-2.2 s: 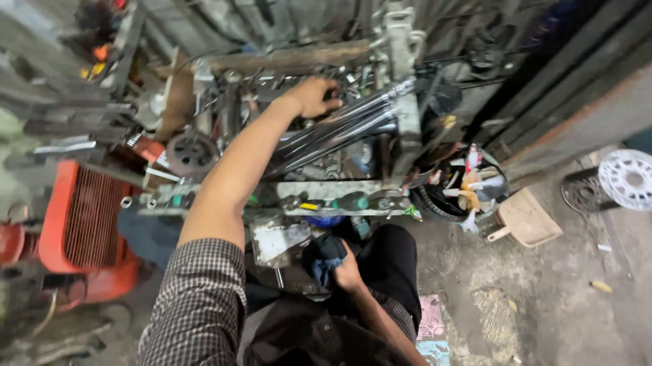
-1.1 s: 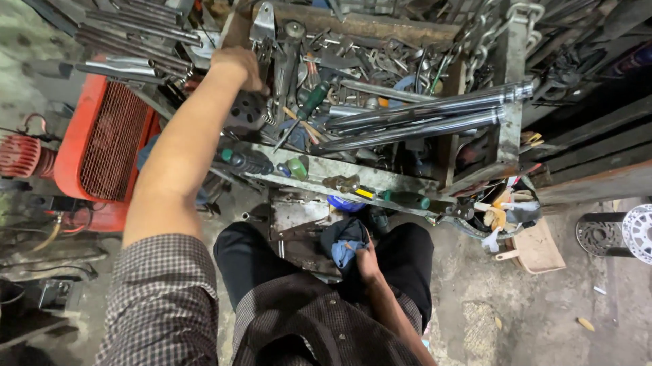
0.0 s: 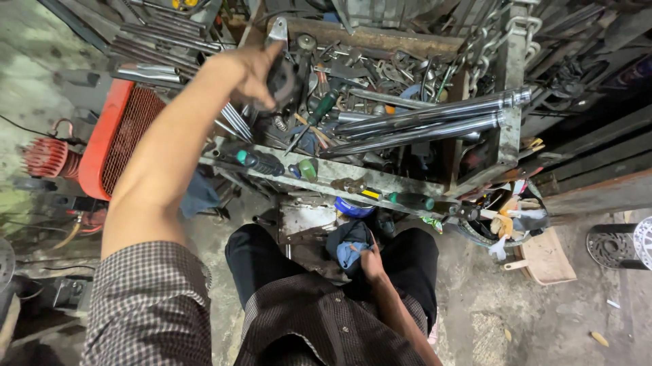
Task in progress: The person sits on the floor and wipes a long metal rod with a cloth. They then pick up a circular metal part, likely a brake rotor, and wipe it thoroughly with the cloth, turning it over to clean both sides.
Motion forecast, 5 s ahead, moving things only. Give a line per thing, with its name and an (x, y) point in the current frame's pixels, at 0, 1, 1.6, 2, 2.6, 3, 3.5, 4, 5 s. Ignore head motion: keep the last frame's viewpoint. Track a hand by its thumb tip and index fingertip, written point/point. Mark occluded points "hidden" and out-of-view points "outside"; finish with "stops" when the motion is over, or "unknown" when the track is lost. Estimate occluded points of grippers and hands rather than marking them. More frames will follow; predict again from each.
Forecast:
round metal clutch bell: (279, 83) (262, 283) (263, 271) (290, 268) (301, 261) (304, 260) (300, 256) (308, 267) (313, 267)
dark blue wiping cloth: (349, 246) (341, 231) (328, 239) (312, 268) (318, 253) (322, 261) (321, 267) (321, 280) (348, 273)
left hand: (265, 112)/(279, 38) (226, 309)/(266, 241) (221, 294)/(269, 230) (272, 292)/(284, 227) (281, 266)/(305, 234) (306, 280)/(301, 229) (299, 272)/(292, 225) (289, 251)/(321, 247) (318, 301)/(299, 237)
right hand: (360, 252)/(362, 225) (348, 234)/(330, 233) (316, 261)/(342, 227) (313, 280)/(314, 248) (307, 279)/(308, 252) (323, 276)/(317, 248) (316, 287)/(316, 254) (343, 293)/(316, 281) (344, 278)/(335, 260)

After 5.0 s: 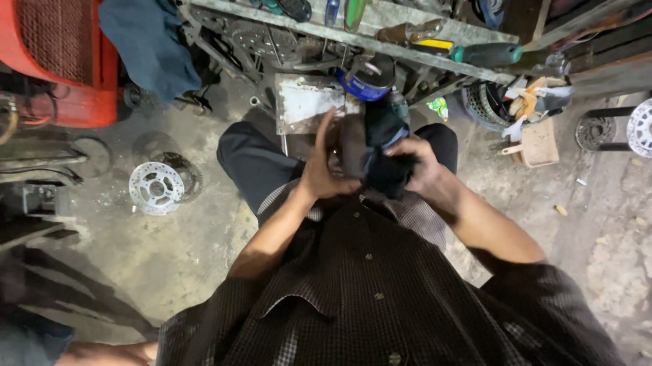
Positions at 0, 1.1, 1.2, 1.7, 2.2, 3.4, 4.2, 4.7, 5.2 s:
round metal clutch bell: (350, 147) (337, 156) (338, 156) (351, 159) (357, 163) (332, 149) (347, 150) (343, 144) (345, 149)
dark blue wiping cloth: (387, 155) (365, 162) (361, 165) (376, 155) (384, 160) (339, 152) (351, 147) (374, 136) (381, 169)
left hand: (358, 185)/(328, 113) (327, 175)/(332, 119) (332, 178)/(330, 115) (351, 188)/(328, 117) (363, 202)/(343, 129) (313, 154)/(329, 130) (336, 151)/(335, 131) (355, 168)/(324, 120) (357, 176)/(330, 121)
right hand: (385, 159)/(369, 142) (363, 174)/(364, 128) (357, 179)/(352, 137) (368, 175)/(357, 150) (370, 173)/(367, 147) (337, 166)/(331, 136) (347, 159)/(344, 140) (366, 139)/(359, 130) (364, 147)/(353, 150)

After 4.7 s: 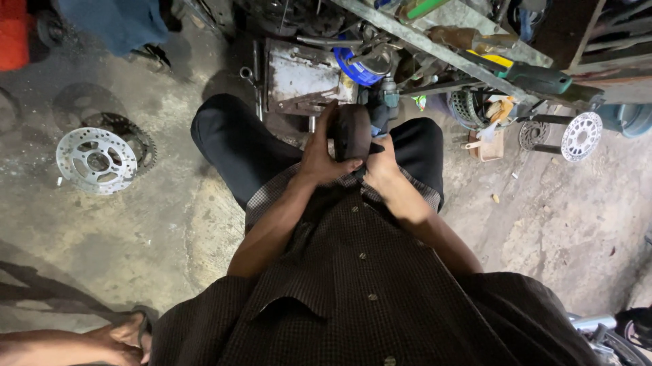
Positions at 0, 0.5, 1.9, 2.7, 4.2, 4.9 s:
round metal clutch bell: (350, 134) (355, 142) (343, 131) (332, 132) (314, 117) (371, 122)
dark blue wiping cloth: (377, 127) (382, 164) (374, 126) (354, 134) (412, 134) (410, 137)
left hand: (361, 164)/(331, 102) (364, 174)/(341, 107) (345, 158)/(327, 96) (333, 155)/(322, 100) (280, 124)/(312, 101) (378, 169)/(347, 68)
right hand: (368, 129)/(361, 117) (367, 138)/(353, 138) (380, 113)/(369, 117) (363, 139)/(359, 108) (408, 132)/(398, 118) (404, 141)/(405, 120)

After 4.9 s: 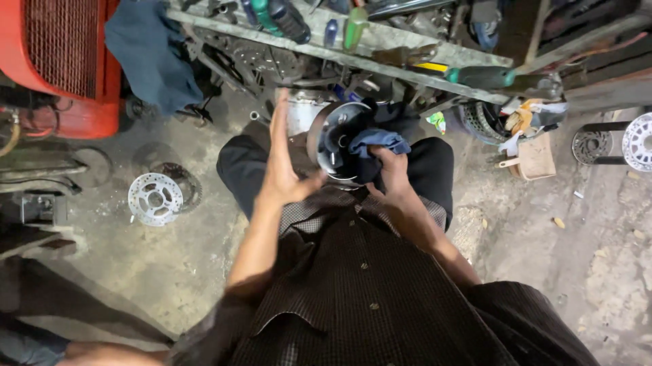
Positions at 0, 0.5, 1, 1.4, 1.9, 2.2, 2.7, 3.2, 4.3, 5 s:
round metal clutch bell: (339, 140) (351, 170) (343, 160) (323, 157) (323, 156) (322, 152) (322, 157) (322, 163) (330, 156) (323, 160)
dark blue wiping cloth: (377, 148) (377, 158) (408, 136) (345, 160) (336, 156) (321, 156) (332, 158) (329, 150) (330, 178) (342, 139)
left hand: (329, 173)/(288, 98) (350, 204)/(363, 116) (319, 175)/(349, 131) (300, 158)/(340, 132) (306, 156)/(336, 146) (302, 157)/(332, 144) (301, 153)/(330, 139) (297, 146)/(326, 133) (306, 150)/(341, 145) (306, 155)/(329, 135)
right hand: (371, 153)/(370, 135) (377, 155)/(370, 149) (401, 145)/(422, 124) (339, 179)/(353, 142) (335, 161)/(343, 134) (307, 172)/(310, 152) (316, 159)/(323, 147) (334, 191)/(331, 145) (323, 174)/(330, 156) (334, 144)/(342, 132)

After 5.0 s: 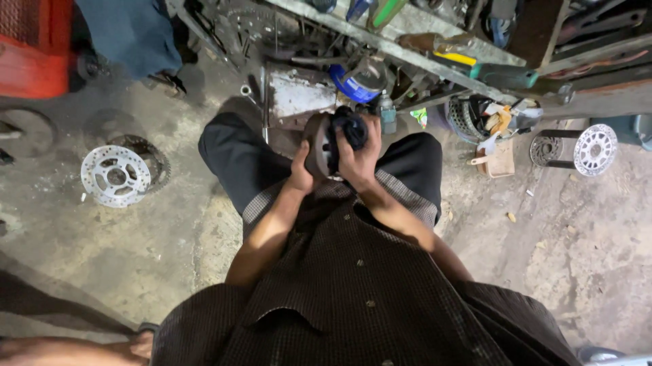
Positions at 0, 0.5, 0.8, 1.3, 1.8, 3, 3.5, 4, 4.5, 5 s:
round metal clutch bell: (322, 147) (322, 148) (318, 143) (321, 149) (316, 150) (341, 171) (332, 154) (329, 145) (312, 141) (339, 152)
dark blue wiping cloth: (349, 128) (348, 131) (336, 156) (344, 132) (339, 125) (361, 127) (368, 129) (375, 124) (373, 133) (383, 130)
left hand: (305, 141)/(328, 121) (309, 142)/(330, 129) (298, 142)/(326, 133) (304, 145)/(325, 133) (292, 147)/(316, 128) (320, 163)/(336, 136) (305, 124)/(316, 136) (299, 127)/(305, 133) (284, 120)/(308, 108) (307, 143)/(308, 136)
right hand: (340, 132)/(350, 120) (331, 137)/(341, 125) (333, 155)/(345, 143) (333, 136)/(345, 123) (328, 134)/(339, 117) (353, 151)/(353, 124) (361, 136)/(362, 124) (366, 132)/(372, 111) (358, 142)/(357, 129) (371, 152)/(369, 129)

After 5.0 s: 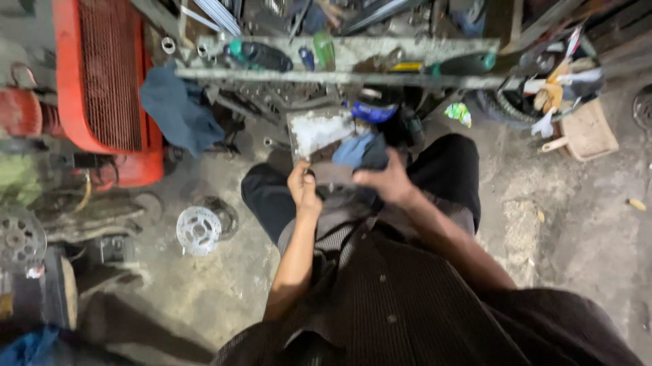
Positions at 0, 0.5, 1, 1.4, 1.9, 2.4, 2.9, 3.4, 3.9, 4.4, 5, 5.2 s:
round metal clutch bell: (334, 181) (326, 182) (321, 177) (319, 170) (335, 177) (332, 163) (336, 172) (348, 150) (364, 180) (343, 159) (334, 180) (323, 171)
dark blue wiping cloth: (362, 154) (345, 155) (351, 157) (355, 169) (361, 152) (372, 140) (369, 137) (379, 147) (389, 142) (368, 140) (359, 137) (360, 143)
left hand: (308, 180)/(315, 172) (284, 164)/(306, 154) (283, 164)/(306, 155) (287, 162)/(313, 145) (310, 155)/(318, 153) (289, 150)/(318, 144) (304, 156)/(326, 148) (309, 153)/(321, 142) (360, 215)/(366, 147) (364, 188)/(314, 123) (301, 164)/(317, 157) (291, 166)/(315, 151)
right hand: (353, 176)/(351, 155) (348, 185)/(343, 139) (341, 172)/(338, 166) (342, 170)/(339, 155) (347, 164)/(345, 161) (359, 147)/(358, 150) (364, 136)/(344, 142) (388, 128)/(357, 127) (380, 148)/(366, 146) (357, 144)/(350, 141) (355, 151)/(344, 145) (352, 160)/(347, 154)

